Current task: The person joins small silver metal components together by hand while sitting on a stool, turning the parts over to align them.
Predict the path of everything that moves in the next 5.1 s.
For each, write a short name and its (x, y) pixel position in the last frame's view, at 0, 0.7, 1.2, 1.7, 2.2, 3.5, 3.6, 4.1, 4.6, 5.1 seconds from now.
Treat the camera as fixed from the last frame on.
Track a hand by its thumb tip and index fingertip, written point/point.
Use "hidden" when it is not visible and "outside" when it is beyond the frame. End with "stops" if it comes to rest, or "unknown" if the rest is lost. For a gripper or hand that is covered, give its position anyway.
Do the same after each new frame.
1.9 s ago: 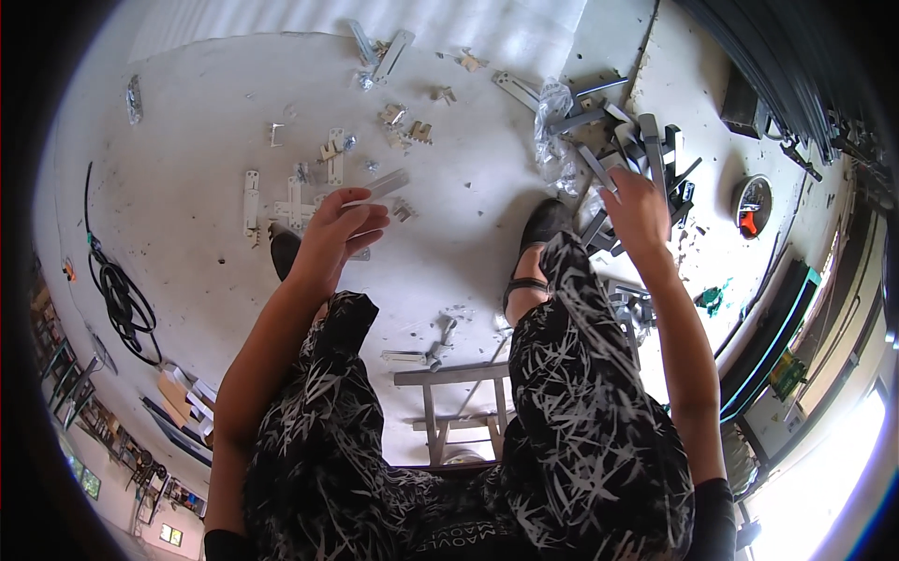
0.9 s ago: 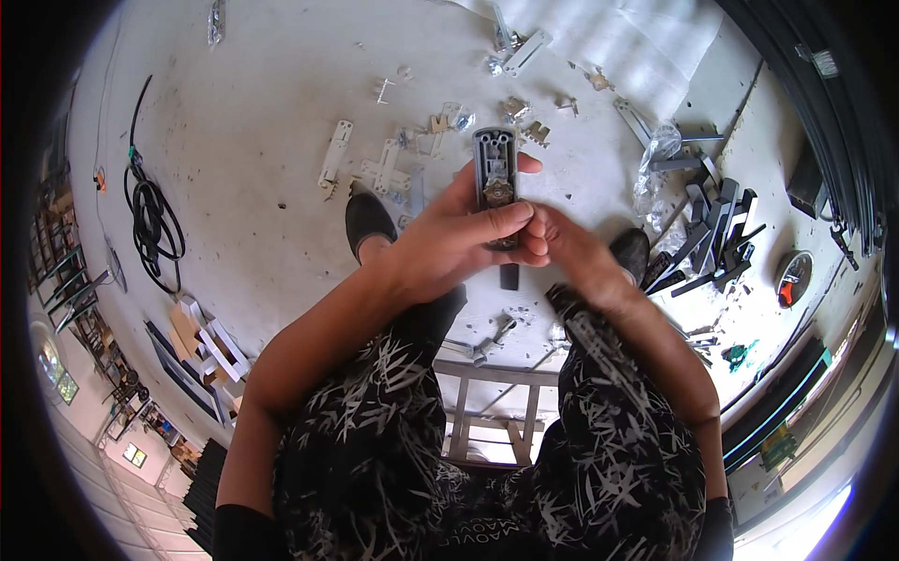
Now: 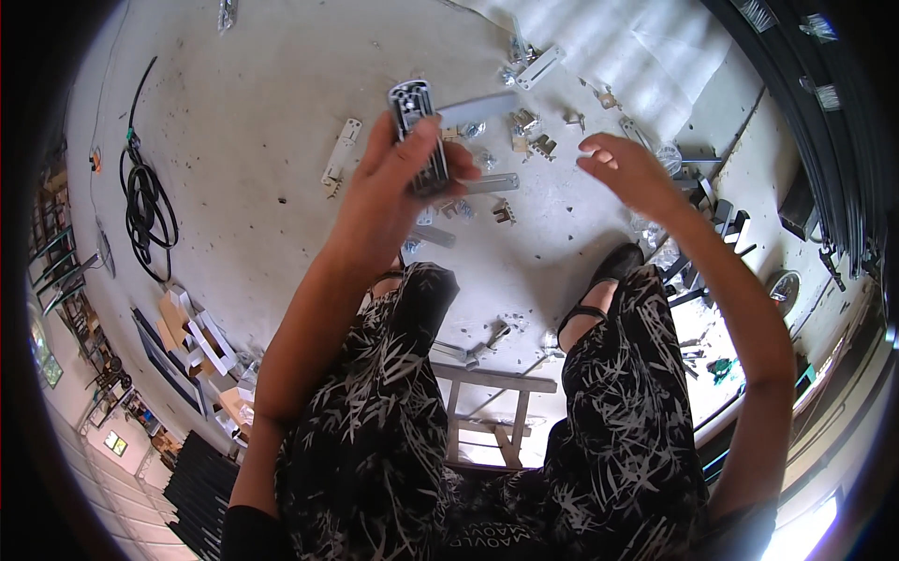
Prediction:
dark grey window handle: (420, 136) (454, 166) (472, 176) (507, 188) (496, 185) (454, 175) (460, 175) (508, 194) (534, 209) (531, 217)
silver slotted cover plate: (489, 184) (489, 184) (489, 184) hidden hidden hidden (570, 184) (546, 210) (541, 217) (527, 218)
small pronged metal slider: (503, 212) (521, 196) (508, 219) (516, 195) (502, 189) (456, 174) (463, 174) (512, 194) hidden hidden
left hand: (432, 131)/(448, 123) (477, 187)/(464, 164) (500, 214)/(484, 170) (498, 245)/(516, 168) (505, 221)/(507, 178) (457, 191)/(470, 148) (465, 194)/(477, 150) (507, 217)/(524, 171) (544, 232)/(557, 188) (544, 241)/(561, 190)
right hand: (575, 166)/(573, 163) (525, 214)/(523, 183) (531, 231)/(535, 218) (527, 210)/(543, 219) (506, 212)/(522, 225) (536, 202)/(551, 203) (548, 204)/(562, 210) (554, 230)/(567, 158) (564, 218)/(565, 170) (554, 214)/(558, 175)

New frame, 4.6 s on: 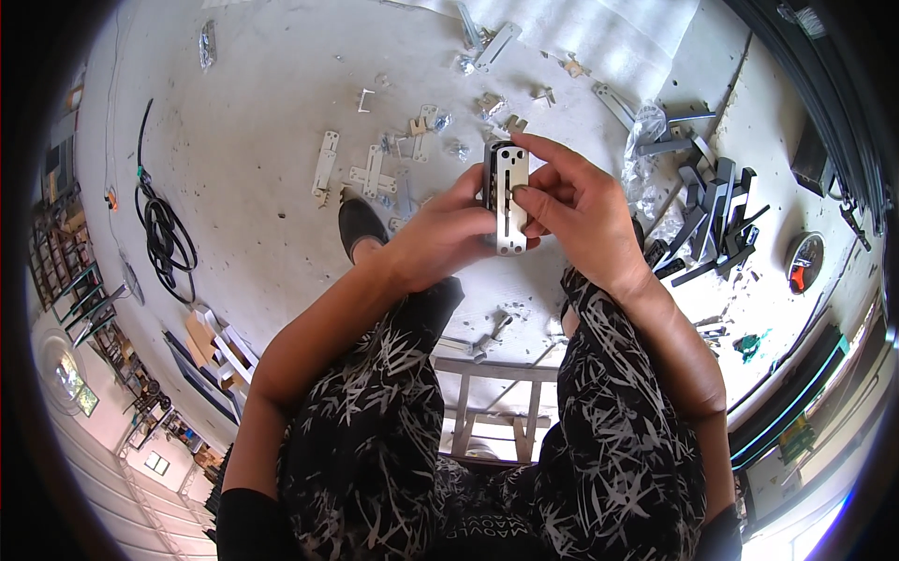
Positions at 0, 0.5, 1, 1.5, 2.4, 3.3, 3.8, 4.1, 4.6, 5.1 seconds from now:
dark grey window handle: (494, 192) (486, 200) (483, 201) (485, 204) (506, 218) (519, 207) (516, 212) (512, 213) (521, 191) (515, 201)
silver slotted cover plate: (511, 199) (496, 203) (490, 202) (490, 205) (507, 216) (526, 206) (527, 208) (517, 203) stops
left hand: (504, 214)/(521, 167) (497, 223)/(521, 168) (492, 234)/(511, 171) (486, 241)/(513, 170) (505, 252)/(530, 195) (493, 227)/(490, 183) (493, 229)/(496, 185) (475, 211)/(479, 177) (467, 195)/(452, 169) (460, 183)/(459, 179)
right hand: (521, 196)/(518, 146) (508, 193)/(510, 153) (501, 192)/(506, 155) (496, 195)/(494, 156) (509, 181)/(504, 172) (560, 200)/(549, 182) (562, 205)/(546, 181) (548, 233)/(540, 189) (543, 238)/(552, 184) (543, 239)/(549, 186)

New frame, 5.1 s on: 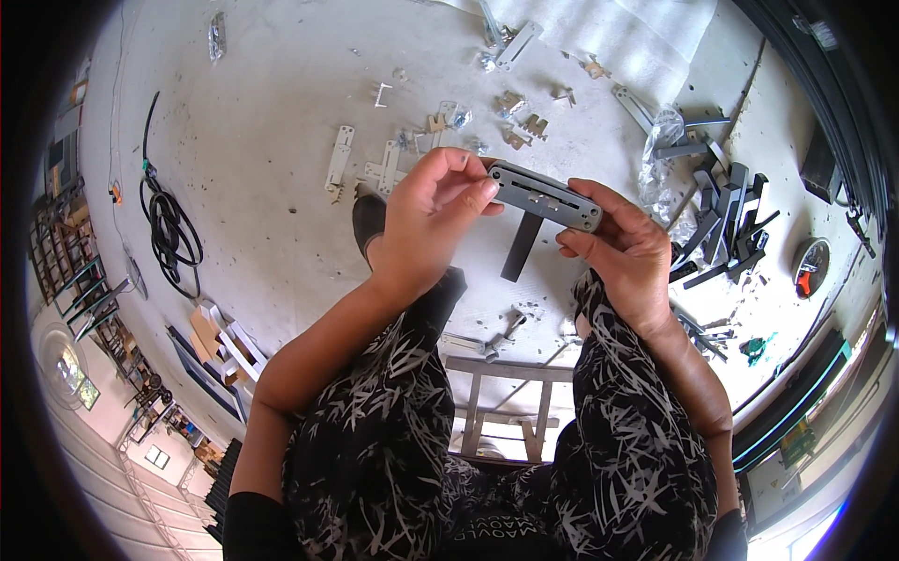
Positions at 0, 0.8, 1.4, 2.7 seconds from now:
dark grey window handle: (541, 202) (547, 195) (544, 197) (560, 210)
silver slotted cover plate: (544, 198) (545, 203) (544, 213) (551, 228)
left hand: (488, 182)/(486, 178) (495, 188)/(492, 164) (502, 196)/(509, 176) (544, 237)/(560, 177)
right hand: (567, 240)/(574, 187) (580, 225)/(577, 200) (577, 226)/(575, 198) (566, 250)/(575, 210)

